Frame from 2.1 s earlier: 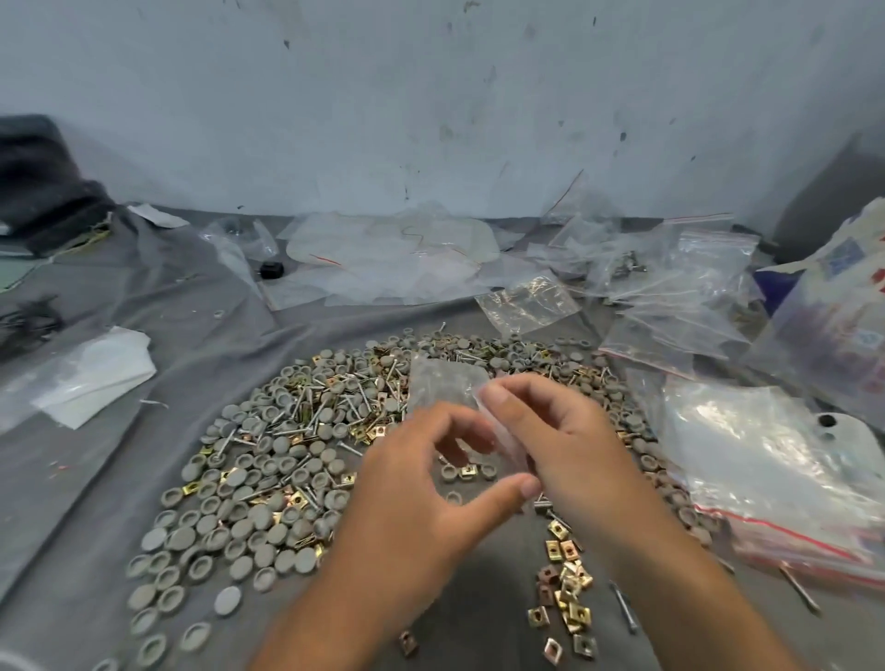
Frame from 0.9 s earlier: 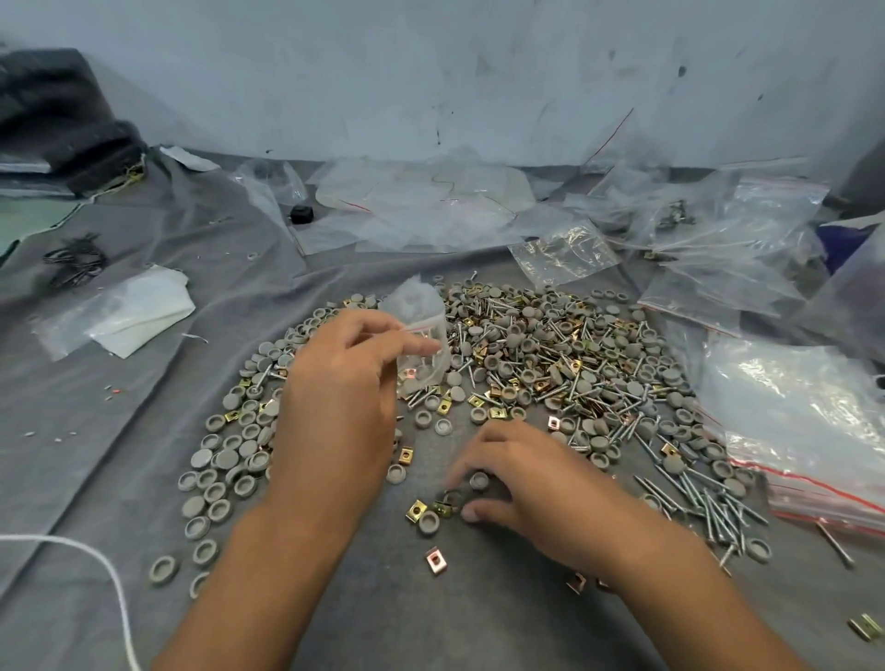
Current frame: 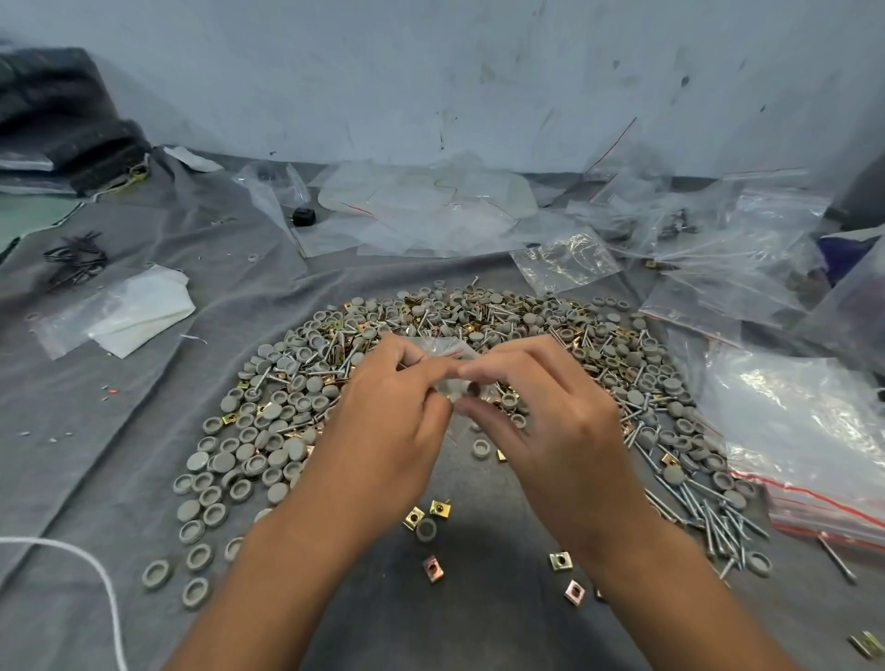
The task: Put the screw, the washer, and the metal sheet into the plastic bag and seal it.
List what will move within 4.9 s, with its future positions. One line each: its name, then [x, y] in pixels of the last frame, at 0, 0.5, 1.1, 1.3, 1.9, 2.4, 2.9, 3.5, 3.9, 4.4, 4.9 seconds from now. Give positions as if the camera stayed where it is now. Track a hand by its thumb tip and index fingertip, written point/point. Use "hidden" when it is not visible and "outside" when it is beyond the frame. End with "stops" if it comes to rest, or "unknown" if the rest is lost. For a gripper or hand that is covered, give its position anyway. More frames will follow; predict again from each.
clear zip bag: [442, 362] [433, 365] [433, 368] [434, 365] [431, 363] [424, 358] [424, 360] [429, 362] [423, 356] [415, 350] [411, 352]
grey round washer: [480, 448] [480, 445] [487, 402] [460, 370] hidden hidden hidden hidden hidden hidden hidden
grey round washer: [426, 530] [426, 530] [426, 530] [426, 530] [426, 530] [457, 416] hidden hidden hidden hidden hidden
grey round washer: [441, 432] [441, 432] [441, 432] [441, 432] [441, 432] [441, 432] [444, 424] [429, 379] hidden hidden hidden
left hand: [441, 378]/[482, 386] [404, 367]/[441, 332] [408, 365]/[446, 335] [414, 361]/[452, 332] [408, 362]/[443, 326] [394, 358]/[433, 325] [400, 362]/[436, 324] [403, 363]/[439, 325] [400, 356]/[438, 316] [387, 351]/[426, 310] [383, 354]/[422, 313]
right hand: [464, 396]/[470, 364] [468, 437]/[467, 419] [476, 404]/[473, 395] [460, 378]/[461, 358] [405, 498]/[427, 474] [452, 423]/[447, 400] [439, 423]/[437, 399] [452, 373]/[463, 360] [434, 507]/[425, 491] [400, 513]/[393, 506] [407, 520]/[403, 511]

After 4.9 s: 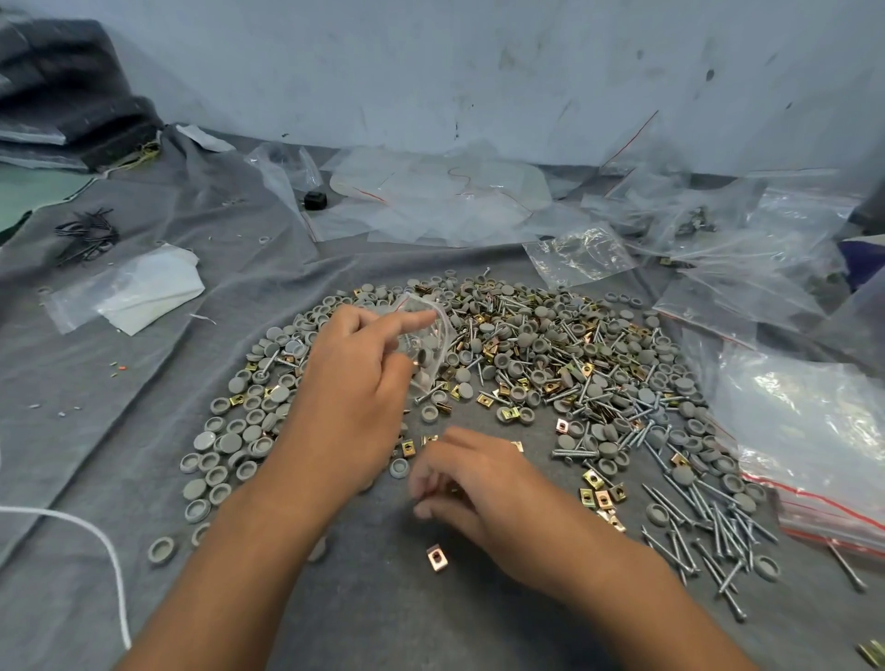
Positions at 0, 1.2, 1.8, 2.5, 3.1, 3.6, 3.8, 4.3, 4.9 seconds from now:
clear zip bag: [423, 339] [433, 354] [394, 326] [403, 330] [408, 334] [434, 339] [440, 344] [448, 349] [443, 352]
brass square metal clip: [408, 448] [408, 448] [408, 448] [410, 447] [410, 466] [439, 348] hidden hidden hidden
left hand: [396, 340]/[436, 300] [412, 348]/[462, 321] [363, 326]/[405, 281] [371, 333]/[413, 287] [378, 336]/[420, 292] [412, 346]/[452, 310] [423, 351]/[460, 312] stops
right hand: [413, 508]/[409, 499] [449, 340]/[449, 327] [440, 407]/[445, 398] [406, 448]/[401, 432] [409, 458]/[409, 452] [465, 339]/[460, 324] [454, 352]/[465, 338] [507, 442]/[509, 435] [506, 419]/[508, 412]

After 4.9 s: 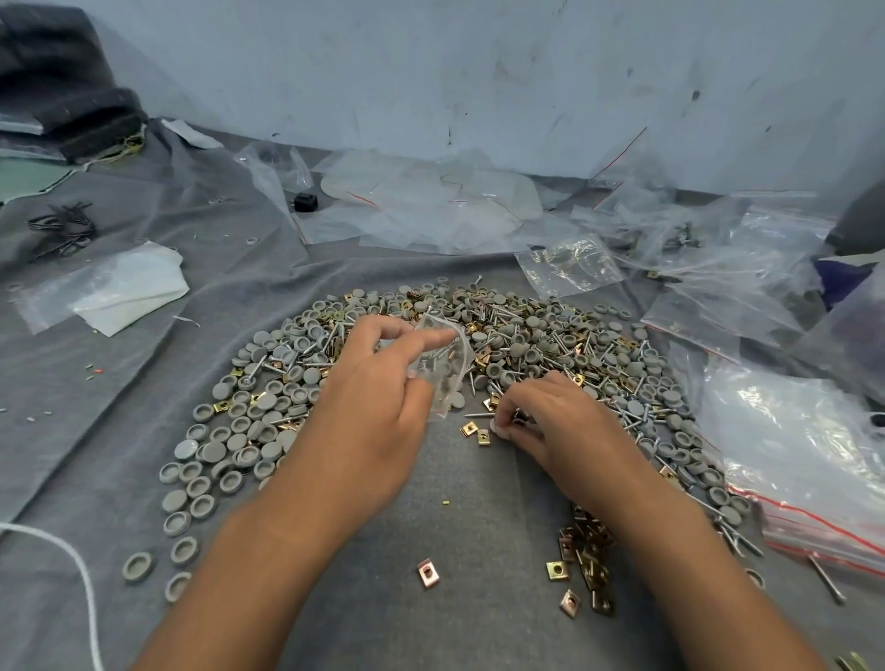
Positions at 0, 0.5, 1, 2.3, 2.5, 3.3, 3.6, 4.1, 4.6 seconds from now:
clear zip bag: [440, 362] [454, 369] [470, 377] [497, 399] [501, 403] stops
brass square metal clip: [470, 429] [470, 429] [492, 417] hidden hidden hidden hidden hidden hidden
silver screw: hidden hidden hidden [652, 518] [652, 509] [539, 380] hidden hidden hidden
silver screw: hidden hidden hidden [643, 573] [643, 573] [643, 573] [643, 573] [648, 569] [629, 463]
left hand: [421, 365]/[460, 320] [432, 371]/[467, 335] [456, 379]/[488, 341] [486, 403]/[518, 361] [492, 408]/[524, 365] [489, 407]/[524, 365] [483, 405]/[519, 360] [493, 405]/[523, 356] [492, 407]/[526, 359]
right hand: [498, 430]/[501, 423] [493, 436]/[477, 405] [489, 447]/[476, 434] [662, 519]/[649, 497] [653, 516]/[650, 497] [528, 387]/[531, 380] [579, 378]/[583, 356] [627, 557]/[658, 560] [614, 468]/[634, 490]

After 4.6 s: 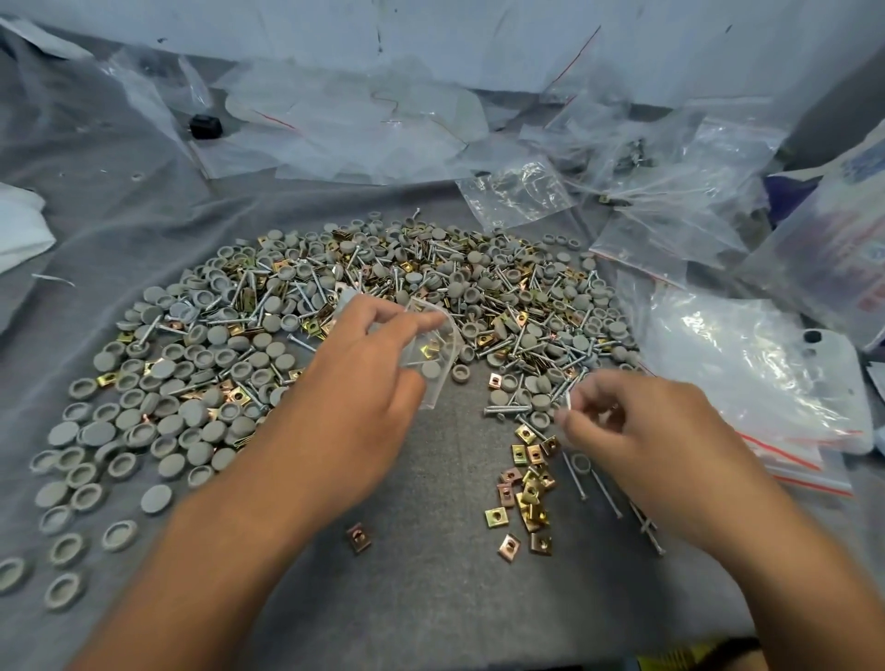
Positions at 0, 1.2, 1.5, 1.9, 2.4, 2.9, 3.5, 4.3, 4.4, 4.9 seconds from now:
clear zip bag: [429, 353] [425, 348] [427, 348] [430, 352] [438, 363] [448, 366] [426, 350] [399, 340] [403, 333] [389, 347]
silver screw: [574, 477] [574, 477] [574, 477] [574, 477] [569, 477] [546, 353] hidden hidden hidden hidden
left hand: [415, 358]/[455, 300] [411, 355]/[449, 294] [414, 355]/[453, 295] [415, 359]/[455, 302] [427, 369]/[465, 316] [436, 374]/[471, 318] [431, 366]/[463, 319] [418, 282]/[372, 233] [437, 324]/[391, 250] [396, 313]/[370, 250]
right hand: [553, 410]/[572, 430] [610, 471]/[607, 452] [570, 445]/[583, 439] [604, 467]/[597, 454] [563, 494]/[575, 480] [512, 364]/[521, 363] [435, 365]/[435, 328] [468, 270]/[450, 279] [462, 275]/[445, 287] [429, 314]/[411, 304]

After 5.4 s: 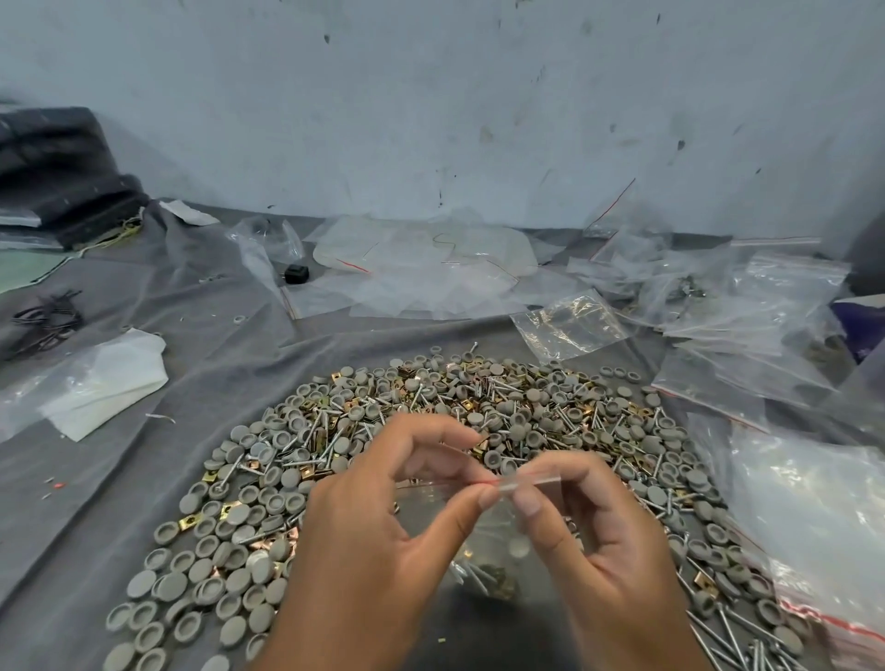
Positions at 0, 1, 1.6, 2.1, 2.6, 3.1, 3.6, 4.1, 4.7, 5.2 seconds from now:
clear zip bag: [487, 534] [491, 541] [510, 518] [506, 535] [510, 537] [506, 528] [508, 536] [520, 521] [518, 535] [515, 545]
left hand: [510, 496]/[492, 445] [518, 500]/[482, 436] [466, 472]/[442, 421] [491, 489]/[469, 436] [514, 501]/[484, 428] [502, 487]/[481, 434] [510, 500]/[477, 440] [475, 483]/[452, 455] [500, 497]/[474, 459] [509, 504]/[479, 477]
right hand: [520, 499]/[506, 481] [520, 489]/[507, 484] [552, 466]/[540, 469] [517, 488]/[549, 454] [516, 506]/[552, 463] [541, 496]/[570, 447] [550, 486]/[587, 445] [560, 482]/[591, 411] [527, 498]/[567, 416] [519, 502]/[548, 440]

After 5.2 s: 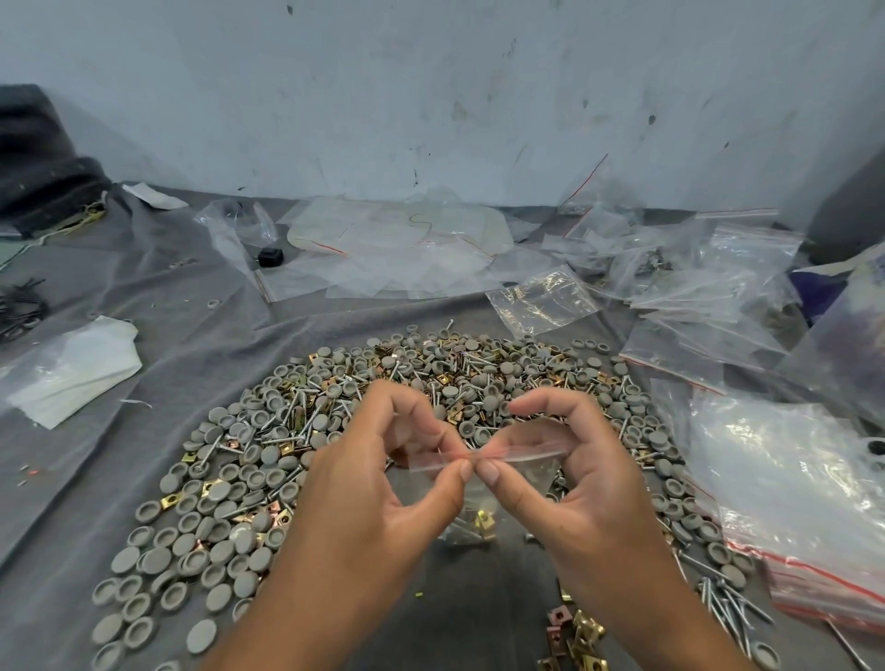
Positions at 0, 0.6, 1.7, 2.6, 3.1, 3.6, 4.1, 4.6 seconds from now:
clear zip bag with red strip: [785, 487] [785, 487] [770, 480] [448, 461] [440, 453] [471, 471] [447, 469] [369, 400]
left hand: [473, 463]/[443, 438] [486, 493]/[419, 451] [429, 423]/[411, 370] [460, 468]/[457, 459] [458, 482]/[447, 464] [465, 471]/[447, 465] [420, 424]/[419, 427] [296, 400]/[351, 387]
right hand: [481, 460]/[508, 402] [513, 471]/[575, 435] [785, 562]/[771, 529] [477, 439]/[470, 433] [461, 439]/[449, 431] [472, 436]/[451, 435] [478, 450]/[482, 450] [491, 409]/[481, 392]

